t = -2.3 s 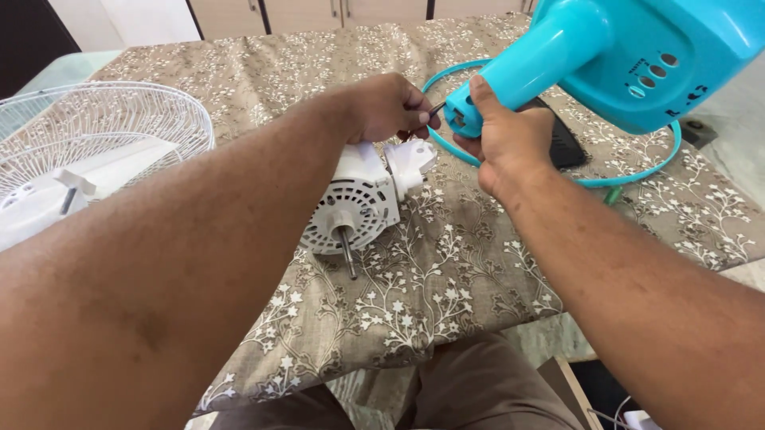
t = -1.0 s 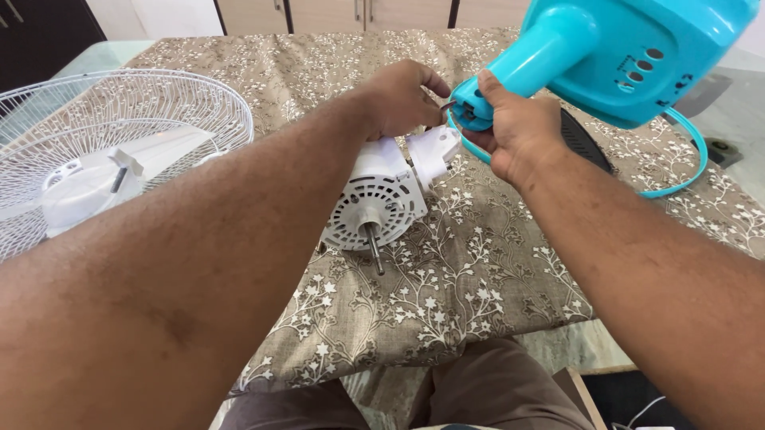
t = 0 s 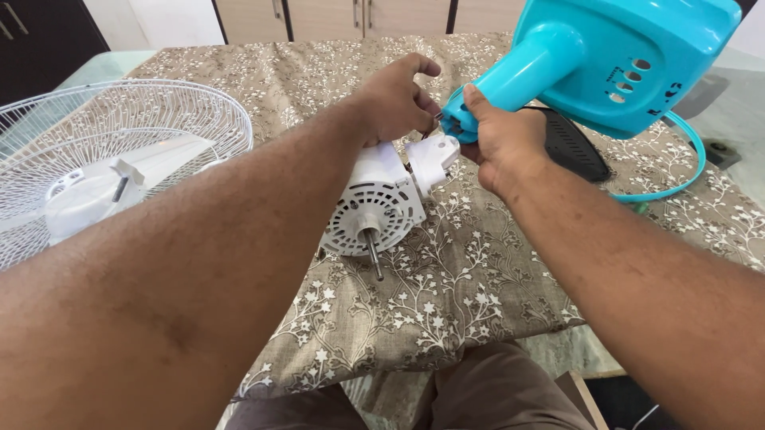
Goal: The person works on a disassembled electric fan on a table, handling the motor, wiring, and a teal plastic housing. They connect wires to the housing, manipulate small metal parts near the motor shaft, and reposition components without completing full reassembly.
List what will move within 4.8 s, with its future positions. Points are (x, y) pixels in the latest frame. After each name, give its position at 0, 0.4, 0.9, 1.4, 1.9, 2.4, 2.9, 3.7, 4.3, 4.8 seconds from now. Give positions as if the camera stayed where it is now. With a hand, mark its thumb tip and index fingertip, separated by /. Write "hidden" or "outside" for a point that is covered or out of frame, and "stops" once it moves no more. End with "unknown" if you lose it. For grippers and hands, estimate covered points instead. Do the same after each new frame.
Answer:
teal plastic fan base with neck: (592, 60) (592, 60) (608, 103) (636, 80) (618, 106) (619, 123) (610, 127) stops
green-handled screwdriver: (641, 209) (641, 209) (641, 209) (641, 209) (641, 209) (641, 209) (573, 221) (485, 237) (241, 259) (273, 228)
left hand: (432, 128)/(437, 72) (433, 127)/(433, 85) (433, 122)/(436, 92) (430, 128)/(445, 110) (435, 103)/(450, 103) (445, 113)/(454, 114) (455, 121)/(455, 129) (481, 186)/(484, 155) (246, 268)/(240, 245) (290, 269)/(276, 236)
right hand: (470, 88)/(471, 100) (468, 89)/(470, 99) (468, 100)/(465, 113) (459, 110)/(467, 120) (452, 126)/(452, 133) (466, 143)/(457, 153) (543, 183)/(568, 186) (506, 245)/(509, 215) (448, 192)/(467, 191) (454, 224)/(466, 224)

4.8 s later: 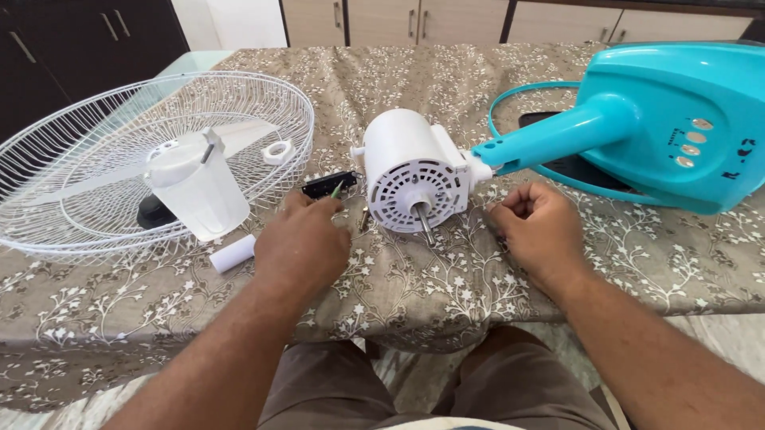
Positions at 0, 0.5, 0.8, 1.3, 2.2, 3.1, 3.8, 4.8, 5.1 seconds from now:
green-handled screwdriver: (336, 192) (331, 207) (327, 217) (319, 240) stops
small metal bolt with nut: (365, 220) (362, 216) (344, 197) (445, 203) (429, 202) (427, 198) stops
left hand: (344, 233)/(333, 205) (359, 225)/(337, 220) (338, 200)/(328, 211) (448, 220)/(436, 226) (415, 201)/(422, 199) (420, 196)/(430, 201) (413, 192)/(425, 198) (416, 186)/(427, 194) (420, 190)/(436, 192)
right hand: (491, 210)/(503, 211) (483, 212)/(496, 215) (494, 199)/(506, 205) (461, 182)/(447, 190) (447, 201)/(436, 224) (442, 204)/(442, 220) (436, 201)/(432, 219) (439, 193)/(437, 215) (441, 195)/(436, 220)

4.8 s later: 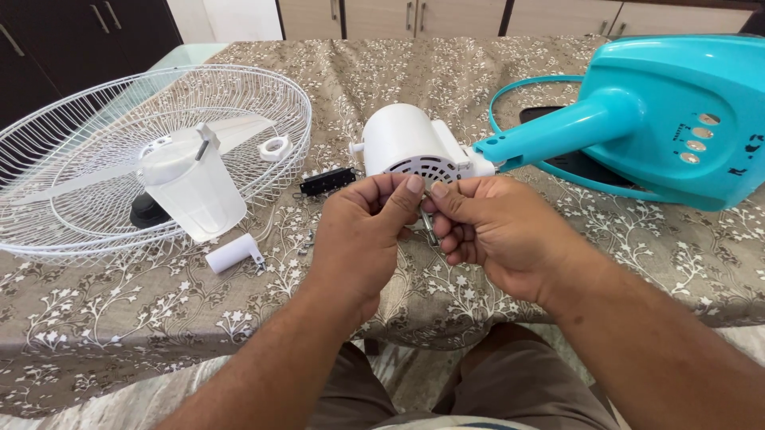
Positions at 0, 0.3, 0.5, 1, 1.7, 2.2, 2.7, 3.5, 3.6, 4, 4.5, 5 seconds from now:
left hand: (417, 181)/(428, 189) (421, 185)/(438, 187) (423, 188)/(439, 189) (415, 183)/(429, 184) (417, 182)/(431, 189) (409, 179)/(424, 185) (413, 180)/(428, 180) (408, 184)/(422, 183) (410, 181)/(426, 185) (413, 186)/(429, 183) (410, 195)/(416, 188) (410, 195)/(416, 184)
right hand: (440, 187)/(439, 211) (442, 190)/(437, 215) (441, 186)/(441, 218) (441, 181)/(433, 214) (433, 180)/(429, 214) (436, 181)/(429, 210) (435, 182)/(432, 212) (434, 192)/(431, 208) (434, 186)/(428, 214) (429, 195)/(427, 199) (436, 190)/(429, 201) (430, 201)/(427, 188)

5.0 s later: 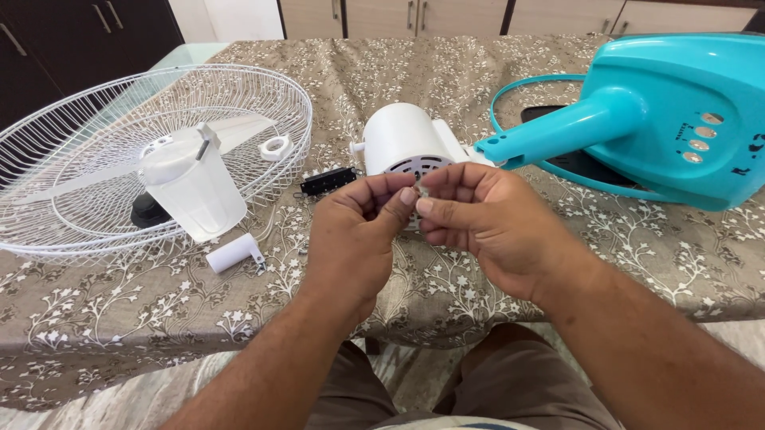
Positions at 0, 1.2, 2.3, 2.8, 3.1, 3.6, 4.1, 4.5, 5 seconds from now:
small metal bolt with nut: (421, 191) (421, 190) (430, 248) (429, 260) (431, 261) (432, 261) (431, 259) stops
left hand: (412, 195)/(417, 183) (414, 194)/(421, 176) (423, 256)/(430, 246) (422, 274)/(429, 260) (421, 272)/(426, 262) (423, 269)/(425, 259) stops
right hand: (431, 200)/(429, 188) (441, 185)/(436, 182) (442, 243)/(436, 268) (435, 255)/(433, 265) (437, 266)/(437, 255) (438, 270)/(438, 256) (440, 263)/(436, 252) (438, 263)/(436, 247) (440, 255)/(435, 253)

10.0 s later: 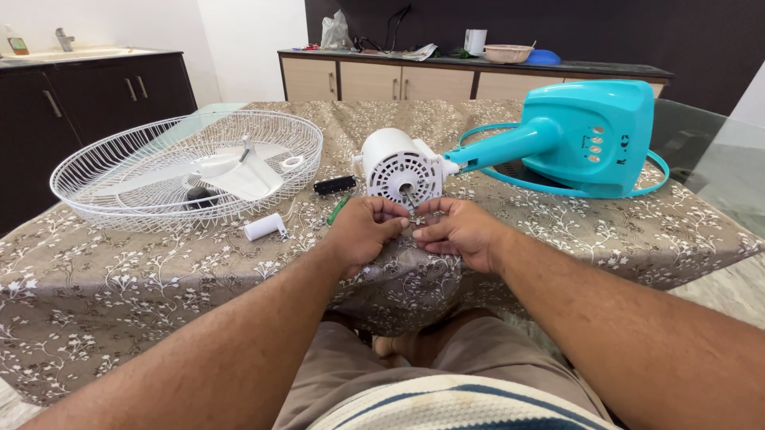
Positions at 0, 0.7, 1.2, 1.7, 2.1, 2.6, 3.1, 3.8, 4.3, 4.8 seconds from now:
right hand: (422, 229)/(419, 216) (420, 222)/(415, 225) (418, 228)/(417, 224) (421, 230)/(422, 218) (420, 228)/(420, 218) (419, 222)/(418, 223) (420, 221)/(416, 223) (423, 214)/(415, 222) (422, 231)/(421, 218) (421, 222)/(418, 220)

